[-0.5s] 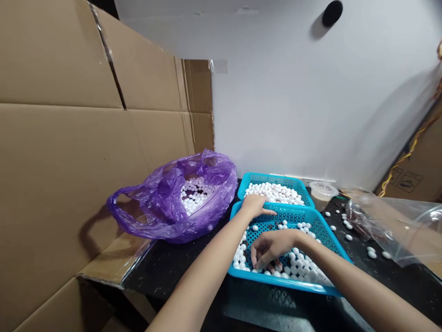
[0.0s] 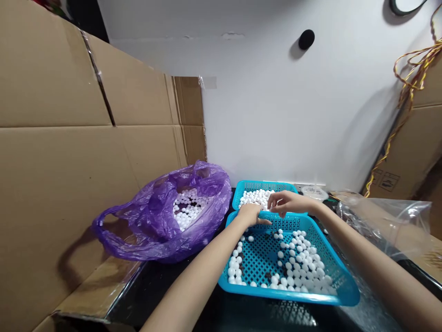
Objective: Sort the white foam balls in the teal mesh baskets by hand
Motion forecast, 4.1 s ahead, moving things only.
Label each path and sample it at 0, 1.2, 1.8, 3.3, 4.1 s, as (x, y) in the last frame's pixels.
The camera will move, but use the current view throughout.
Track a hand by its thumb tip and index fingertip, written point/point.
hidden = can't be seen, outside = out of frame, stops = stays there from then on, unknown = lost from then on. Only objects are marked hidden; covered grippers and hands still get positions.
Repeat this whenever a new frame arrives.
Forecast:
left hand: (268, 223)/(260, 215) (265, 226)/(259, 219) (259, 222)/(259, 218) (274, 230)/(261, 220) (275, 231)/(261, 220)
right hand: (273, 212)/(270, 211) (270, 233)/(267, 232) (253, 244)/(251, 243) (246, 270)/(244, 270) (243, 269)/(244, 269)

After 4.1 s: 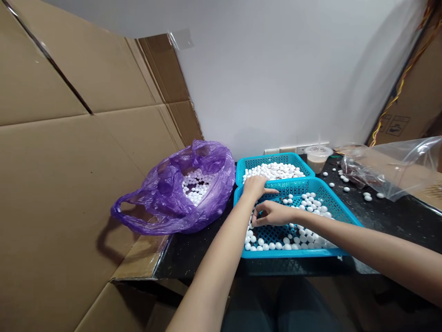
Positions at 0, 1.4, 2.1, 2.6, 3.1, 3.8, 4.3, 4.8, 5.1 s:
left hand: (279, 192)/(265, 186) (280, 191)/(266, 187) (279, 192)/(265, 186) (279, 192)/(264, 186) (278, 192)/(264, 187) (278, 192)/(265, 186) (267, 187)/(265, 186) stops
right hand: (254, 227)/(255, 227) (252, 229)/(252, 224) (263, 235)/(258, 228) (267, 240)/(258, 239) (266, 233)/(259, 228) (262, 224)/(253, 224) (260, 219)/(254, 218) stops

